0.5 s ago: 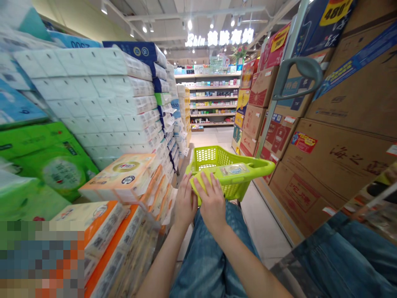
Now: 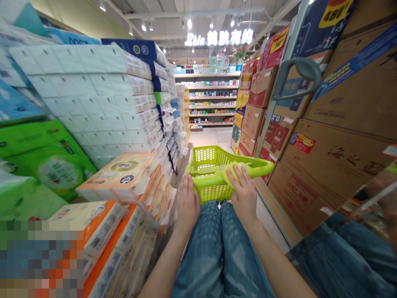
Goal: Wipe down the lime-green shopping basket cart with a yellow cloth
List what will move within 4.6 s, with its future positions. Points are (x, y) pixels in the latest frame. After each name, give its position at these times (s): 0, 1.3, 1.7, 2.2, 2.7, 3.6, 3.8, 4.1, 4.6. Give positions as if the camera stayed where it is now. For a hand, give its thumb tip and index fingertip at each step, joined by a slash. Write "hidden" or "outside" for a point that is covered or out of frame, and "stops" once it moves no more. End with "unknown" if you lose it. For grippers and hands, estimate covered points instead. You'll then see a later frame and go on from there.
yellow cloth: (233, 173) (220, 182) (200, 182) (221, 178) (227, 182) (199, 182) (200, 183) (225, 178) (221, 182)
right hand: (237, 188)/(225, 170) (225, 196)/(211, 184) (202, 194)/(194, 179) (222, 192)/(212, 176) (229, 197)/(218, 183) (203, 193)/(194, 179) (206, 197)/(194, 184) (226, 192)/(217, 174) (226, 197)/(214, 181)

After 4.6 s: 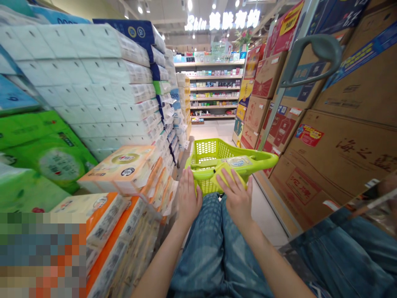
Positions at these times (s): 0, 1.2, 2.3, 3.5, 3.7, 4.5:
yellow cloth: (224, 175) (199, 177) (228, 175) (235, 173) (216, 176) (204, 177)
right hand: (229, 190)/(216, 174) (202, 190)/(192, 178) (229, 190)/(220, 173) (236, 191)/(229, 171) (213, 190)/(207, 173) (209, 192)/(199, 177)

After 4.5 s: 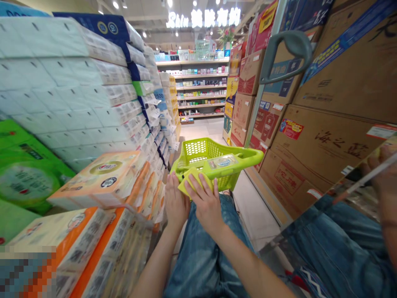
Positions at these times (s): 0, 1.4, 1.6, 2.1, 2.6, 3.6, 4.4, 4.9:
yellow cloth: (191, 181) (243, 166) (225, 172) (249, 177) (236, 167) (232, 166) (215, 173) (211, 173)
left hand: (188, 191)/(176, 176) (209, 189)/(207, 171) (208, 189)/(206, 172) stops
right hand: (197, 196)/(186, 182) (240, 182)/(242, 164) (225, 187)/(222, 171) (249, 193)/(250, 173) (237, 177)/(239, 159) (234, 178)/(226, 166) (220, 184)/(212, 174) (218, 186)/(214, 171)

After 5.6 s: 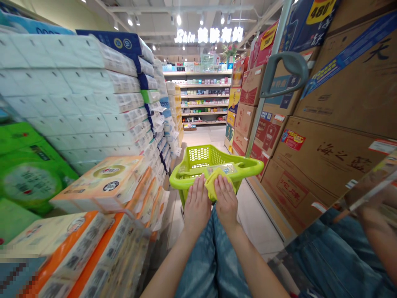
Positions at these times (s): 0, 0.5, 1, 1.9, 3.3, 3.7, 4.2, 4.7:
yellow cloth: (215, 182) (213, 182) (217, 182) (246, 176) (213, 182) (231, 178) (240, 176) (246, 175)
right hand: (223, 194)/(218, 180) (220, 195)/(215, 180) (223, 195)/(220, 179) (245, 191)/(245, 174) (223, 195)/(214, 180) (233, 193)/(232, 174) (241, 191)/(240, 172) (245, 190)/(245, 172)

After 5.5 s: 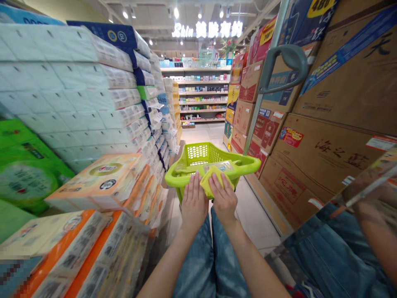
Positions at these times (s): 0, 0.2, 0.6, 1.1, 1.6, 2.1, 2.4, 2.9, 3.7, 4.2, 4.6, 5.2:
yellow cloth: (211, 180) (245, 172) (211, 181) (212, 180) (211, 180) (206, 181) (245, 172) (239, 174) (208, 181) (209, 179) (244, 172) (225, 176)
right hand: (221, 190)/(212, 178) (244, 186)/(244, 168) (220, 192)/(212, 180) (222, 191)/(214, 177) (222, 191)/(213, 177) (213, 193)/(205, 179) (244, 188)/(245, 169) (241, 188)/(240, 171) (218, 192)/(211, 177) (218, 191)/(212, 176) (243, 186)/(244, 167) (228, 190)/(225, 172)

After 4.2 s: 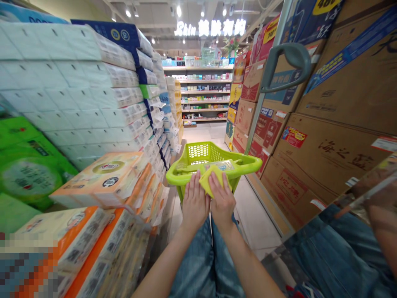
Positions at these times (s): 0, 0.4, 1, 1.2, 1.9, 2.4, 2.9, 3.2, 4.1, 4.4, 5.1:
lime-green shopping basket cart: (208, 168) (209, 169) (210, 168) (210, 168) (209, 168) (209, 169) (210, 168) (211, 169) (202, 171) (201, 171) (199, 169)
yellow cloth: (211, 178) (246, 171) (227, 175) (213, 179) (243, 171) (240, 171) (244, 168) (255, 162) (233, 179) (239, 173) (219, 179)
left hand: (206, 193)/(204, 175) (207, 192)/(203, 174) (207, 192)/(204, 175) (205, 193)/(203, 175) (206, 192)/(203, 175) (205, 193)/(203, 175) (205, 192)/(204, 175) (206, 192)/(204, 175) (206, 188)/(207, 169) (210, 189)/(211, 171) (210, 188)/(211, 170)
right hand: (219, 190)/(214, 175) (244, 186)/(246, 166) (229, 189)/(227, 171) (223, 191)/(215, 176) (243, 187)/(243, 167) (240, 188)/(240, 169) (250, 182)/(244, 163) (263, 168)/(251, 158) (242, 189)/(231, 172) (242, 187)/(236, 167) (230, 190)/(224, 174)

